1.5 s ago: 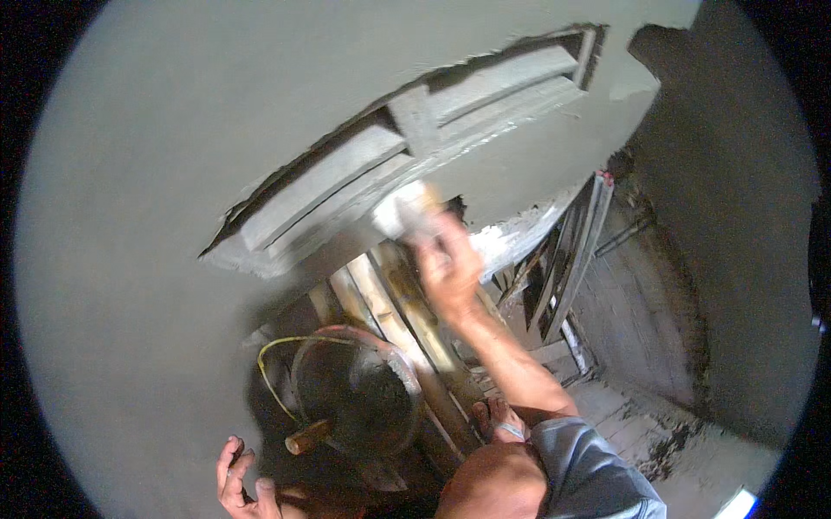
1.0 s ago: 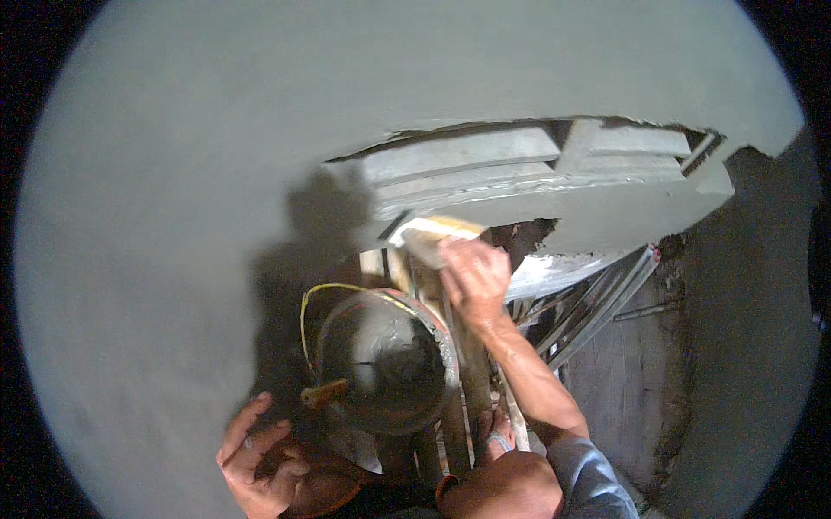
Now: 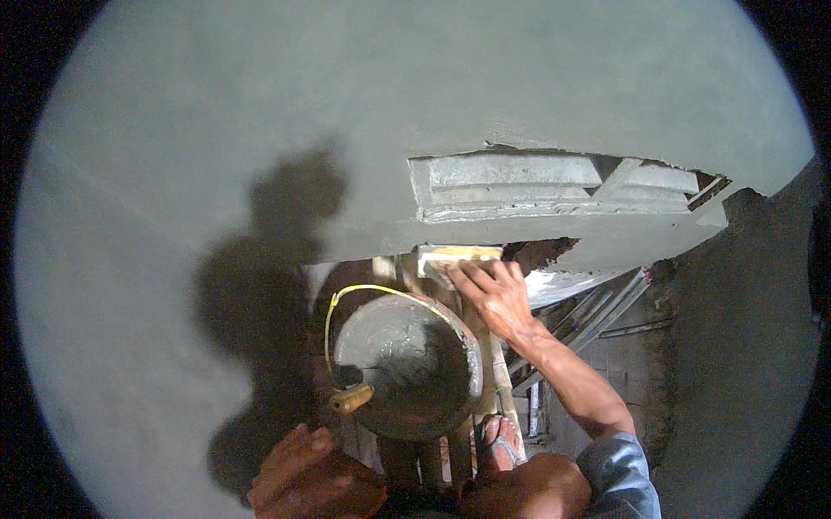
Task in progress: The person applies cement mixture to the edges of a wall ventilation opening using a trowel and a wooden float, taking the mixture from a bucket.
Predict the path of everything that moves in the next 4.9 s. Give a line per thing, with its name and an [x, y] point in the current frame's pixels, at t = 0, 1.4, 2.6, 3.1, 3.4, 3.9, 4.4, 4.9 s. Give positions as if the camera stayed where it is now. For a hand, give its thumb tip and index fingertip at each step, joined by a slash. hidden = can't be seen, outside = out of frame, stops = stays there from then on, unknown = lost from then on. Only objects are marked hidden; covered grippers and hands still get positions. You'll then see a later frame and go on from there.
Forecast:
wooden float: [457, 262] [424, 265] [442, 370] [450, 387] [463, 409] [507, 337] [387, 260] [339, 217]
cement bucket with yellow handle: [406, 367] [406, 367] [400, 367] [402, 386] [409, 386] [419, 390] stops
left hand: [350, 518]/[326, 470] [191, 462]/[178, 416] [366, 414]/[350, 382] [373, 411]/[359, 383] [369, 409]/[358, 381] [323, 400]/[310, 357] [151, 443]/[160, 371] [218, 435]/[215, 364]
right hand: [475, 292]/[456, 270] [446, 294]/[453, 257] [433, 358]/[429, 354] [427, 397]/[435, 387] [446, 413]/[442, 396] [526, 345]/[504, 302] [391, 266]/[414, 242] [340, 247]/[364, 217]

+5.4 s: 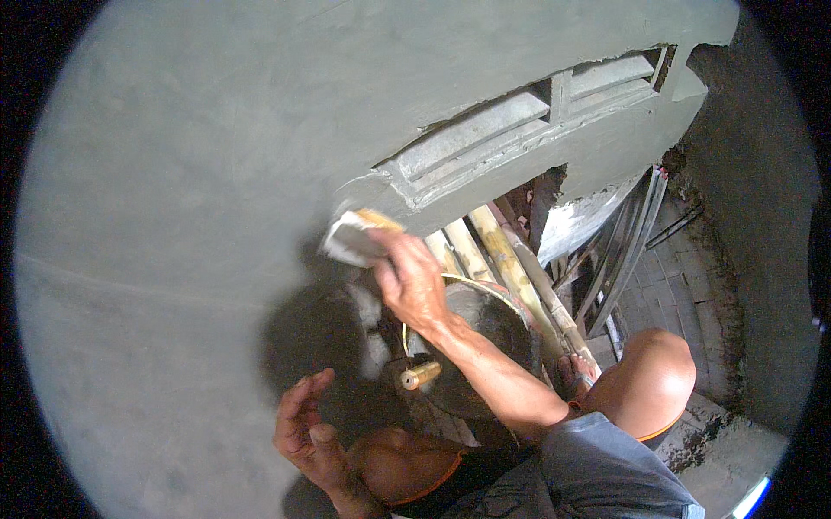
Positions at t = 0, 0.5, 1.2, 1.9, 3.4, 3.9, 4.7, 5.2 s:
wooden float: [361, 240] [407, 243] [431, 220] [428, 239] [439, 231] [405, 252] [360, 263] [436, 262]
left hand: [321, 432]/[304, 380] [335, 440]/[315, 384] [348, 448]/[324, 389] [340, 448]/[324, 391] [336, 460]/[323, 404] [317, 460]/[302, 403] [311, 437]/[298, 388] [327, 467]/[312, 407]
right hand: [386, 263]/[374, 232] [407, 258]/[414, 223] [431, 210]/[422, 186] [437, 235]/[446, 221] [436, 219]/[431, 214] [408, 250]/[424, 234] [364, 270]/[384, 260] [435, 251]/[438, 232]

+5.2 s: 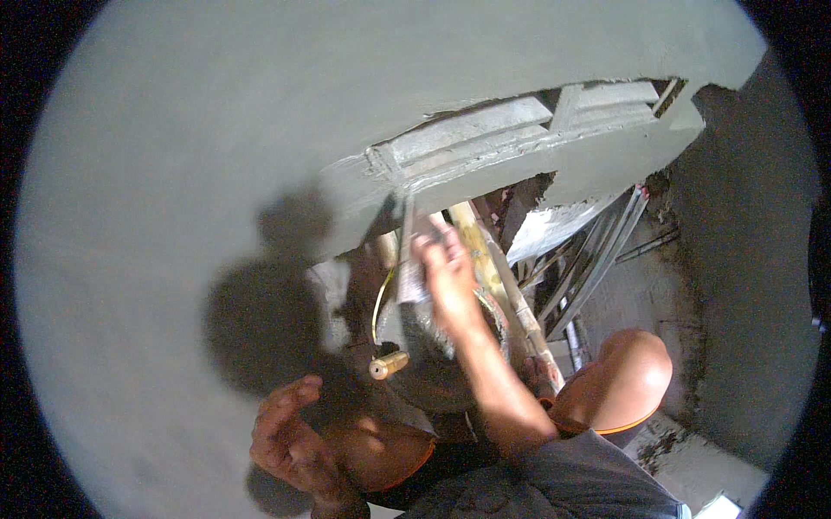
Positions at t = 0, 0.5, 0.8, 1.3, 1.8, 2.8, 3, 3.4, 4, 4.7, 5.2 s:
wooden float: [418, 253] [432, 217] [453, 213] [356, 221] [320, 228] [401, 229] [407, 208] [432, 210] [421, 205] [431, 208] [435, 215]
left hand: [304, 461]/[286, 396] [307, 455]/[299, 403] [281, 442]/[271, 389] [271, 401]/[261, 362] [287, 407]/[275, 364] [296, 422]/[281, 374] [298, 425]/[283, 376] [302, 419]/[288, 369] [300, 425]/[287, 375] [303, 446]/[290, 391] [298, 443]/[291, 388]
right hand: [419, 241]/[423, 223] [434, 199]/[436, 188] [463, 211]/[464, 191] [348, 237]/[368, 221] [334, 247]/[348, 216] [405, 239]/[416, 207] [411, 216]/[421, 181] [438, 208]/[434, 183] [424, 200]/[418, 173] [430, 193]/[428, 181] [433, 199]/[431, 200]

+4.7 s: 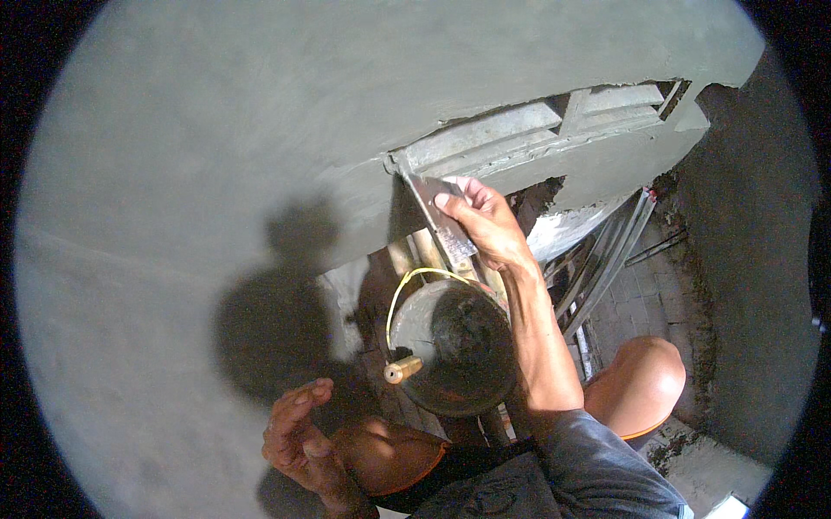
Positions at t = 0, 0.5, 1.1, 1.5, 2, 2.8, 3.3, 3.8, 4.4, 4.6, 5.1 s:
wooden float: [441, 214] [445, 221] [394, 256] [347, 272] [527, 198] [492, 201] [493, 208] [510, 213] [448, 199] [474, 191] [543, 176]
left hand: [318, 451]/[305, 396] [313, 447]/[305, 393] [288, 431]/[281, 383] [288, 425]/[279, 383] [318, 482]/[302, 431] [360, 496]/[333, 450] [360, 494]/[331, 450] [348, 481]/[321, 438] [359, 477]/[333, 432] [357, 471]/[333, 427] [336, 425]/[317, 386]
right hand: [441, 200]/[438, 188] [443, 206]/[441, 206] [405, 250]/[420, 243] [352, 275]/[371, 264] [561, 226]/[528, 199] [504, 226]/[491, 215] [504, 232]/[497, 225] [523, 229]/[510, 216] [468, 203]/[453, 178] [492, 192]/[482, 167] [564, 197]/[558, 173]

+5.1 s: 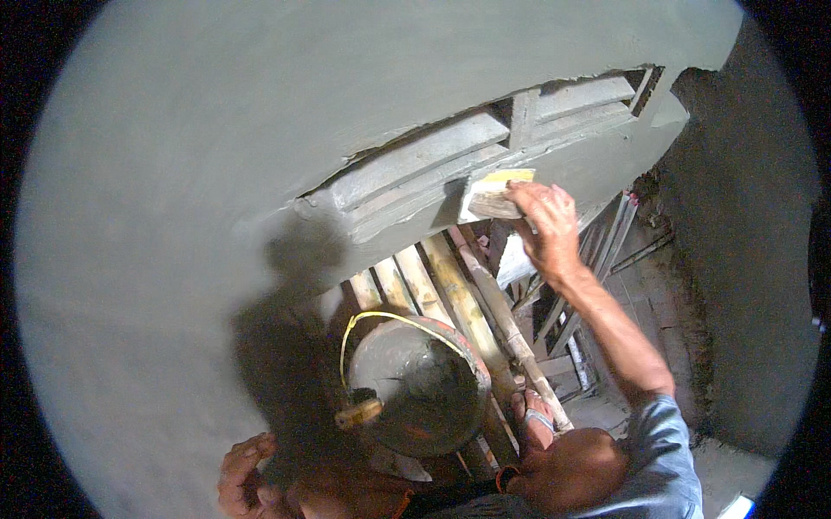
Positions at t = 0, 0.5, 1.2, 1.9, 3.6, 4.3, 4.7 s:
wooden float: [497, 197] [427, 235] [420, 253] [307, 275] [354, 251] stops
left hand: [266, 482]/[254, 440] [271, 473]/[260, 441] [267, 472]/[251, 437] [246, 489]/[225, 439] [270, 497]/[254, 461] [263, 467]/[261, 458] [275, 483]/[258, 458]
right hand: [524, 219]/[512, 194] [441, 266]/[432, 238] [432, 279]/[418, 259] [306, 294]/[329, 276] [368, 257]/[358, 227] [369, 244]/[354, 225] [368, 243]/[355, 225]

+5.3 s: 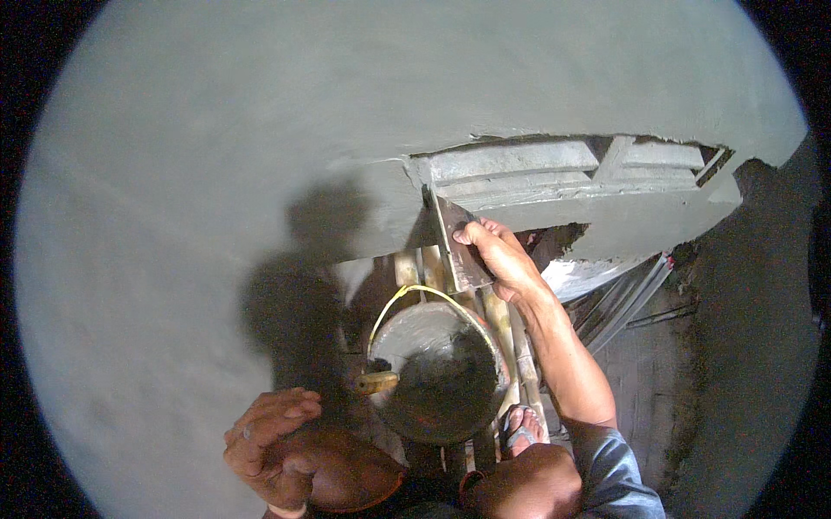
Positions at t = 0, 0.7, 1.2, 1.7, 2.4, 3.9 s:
wooden float: [462, 244] [422, 232] [401, 226] [355, 231] [511, 328] [466, 393]
left hand: [305, 467]/[297, 410] [267, 472]/[252, 417] [266, 474]/[247, 423] [300, 484]/[281, 428] [264, 376]/[270, 364] [380, 400]/[382, 401]
right hand: [456, 233]/[453, 235] [426, 259]/[443, 239] [401, 259]/[415, 237] [372, 259]/[380, 232] [503, 333]/[503, 296] [455, 391]/[457, 387]

